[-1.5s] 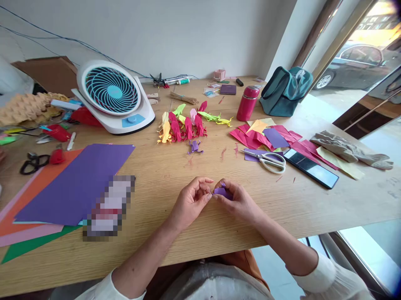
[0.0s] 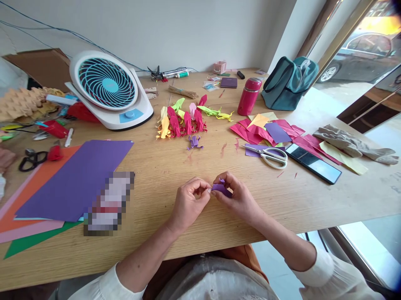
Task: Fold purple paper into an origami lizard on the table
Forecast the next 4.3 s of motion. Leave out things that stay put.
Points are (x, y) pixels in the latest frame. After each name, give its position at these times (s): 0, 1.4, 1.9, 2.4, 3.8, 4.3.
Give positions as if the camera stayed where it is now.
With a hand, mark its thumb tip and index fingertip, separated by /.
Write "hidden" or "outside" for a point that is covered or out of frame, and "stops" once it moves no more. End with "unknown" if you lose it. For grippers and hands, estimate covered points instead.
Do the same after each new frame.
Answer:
partly folded purple origami lizard: (221, 189) (219, 184) (221, 181) hidden (219, 184) (218, 186)
right hand: (214, 192)/(216, 188) (218, 183)/(220, 174) (221, 181)/(225, 174) unknown

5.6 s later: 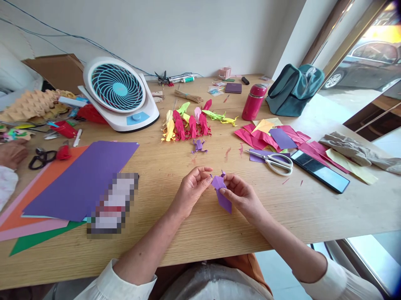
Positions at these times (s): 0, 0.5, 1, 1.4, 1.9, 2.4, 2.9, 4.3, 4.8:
partly folded purple origami lizard: (221, 192) (221, 190) (222, 189) (222, 190) (224, 191) (220, 187) (221, 188) (218, 184) (218, 184)
left hand: (214, 177)/(213, 173) (216, 180)/(212, 179) (218, 184)/(213, 182) (217, 181)/(215, 181) (214, 181)/(212, 180) (207, 174)/(210, 181) (211, 179)/(210, 184) (210, 184)/(207, 187) (207, 183)/(208, 186)
right hand: (221, 189)/(220, 181) (221, 189)/(221, 181) (221, 188)/(221, 180) (221, 188)/(218, 187) (219, 183)/(218, 187) (216, 182)/(218, 183) (217, 179)/(215, 182) (210, 185)/(216, 188) (211, 183)/(218, 187)

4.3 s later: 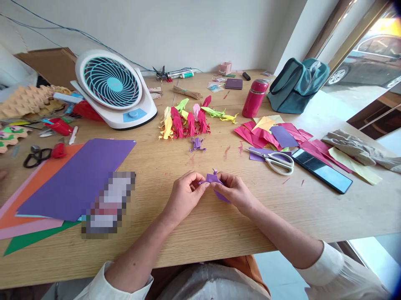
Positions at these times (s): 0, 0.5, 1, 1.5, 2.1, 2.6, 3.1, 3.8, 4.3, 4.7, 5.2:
left hand: (208, 184)/(205, 187) (204, 183)/(206, 186) (204, 184)/(206, 186) (205, 181)/(205, 183) (205, 179)/(205, 180) (206, 177)/(203, 177) (204, 177)/(204, 177) (210, 182)/(207, 183) stops
right hand: (208, 185)/(214, 188) (208, 183)/(216, 187) (212, 179)/(216, 187) (213, 178)/(214, 188) (214, 176)/(213, 185) (212, 179)/(213, 183) (213, 179)/(212, 186) (212, 178)/(213, 186) (209, 183)/(213, 188) stops

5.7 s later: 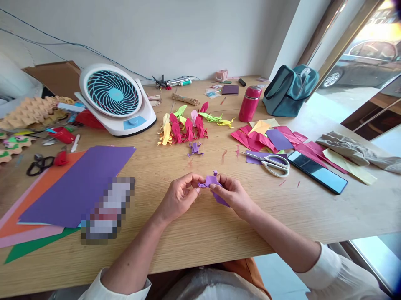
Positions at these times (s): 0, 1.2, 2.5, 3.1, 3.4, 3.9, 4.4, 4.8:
left hand: (201, 189)/(206, 185) (201, 187)/(202, 190) (201, 188)/(208, 189) (207, 187)/(205, 190) (209, 188)/(205, 186) stops

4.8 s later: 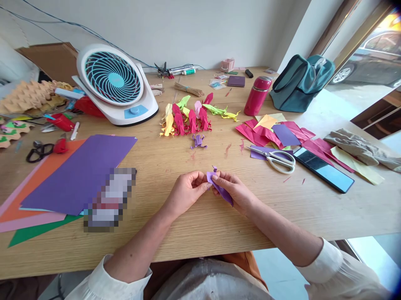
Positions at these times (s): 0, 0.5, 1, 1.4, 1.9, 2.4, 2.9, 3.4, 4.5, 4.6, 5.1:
partly folded purple origami lizard: (219, 187) (217, 186) (217, 186) (219, 184) (222, 183) (219, 182) (220, 178) (219, 182) (221, 186) stops
left hand: (214, 183)/(211, 186) (208, 182)/(205, 187) (207, 179)/(203, 188) (212, 180)/(209, 182) (208, 184)/(212, 178) (211, 177)/(211, 183) stops
right hand: (211, 176)/(214, 185) (209, 181)/(213, 183) (210, 179)/(214, 184) (213, 176)/(215, 180) (210, 178)/(216, 183) (208, 185)/(211, 186) (211, 179)/(216, 182) stops

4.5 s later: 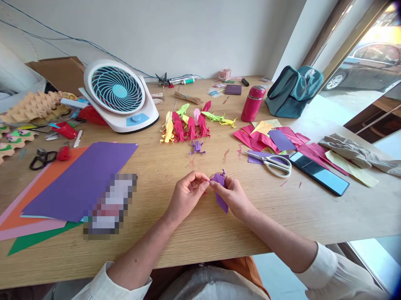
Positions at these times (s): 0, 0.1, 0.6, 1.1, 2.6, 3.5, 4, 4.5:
right hand: (207, 183)/(212, 186) (207, 183)/(212, 186) (209, 181)/(213, 186) (211, 184)/(213, 190) (210, 184)/(213, 189) (214, 177)/(213, 181) stops

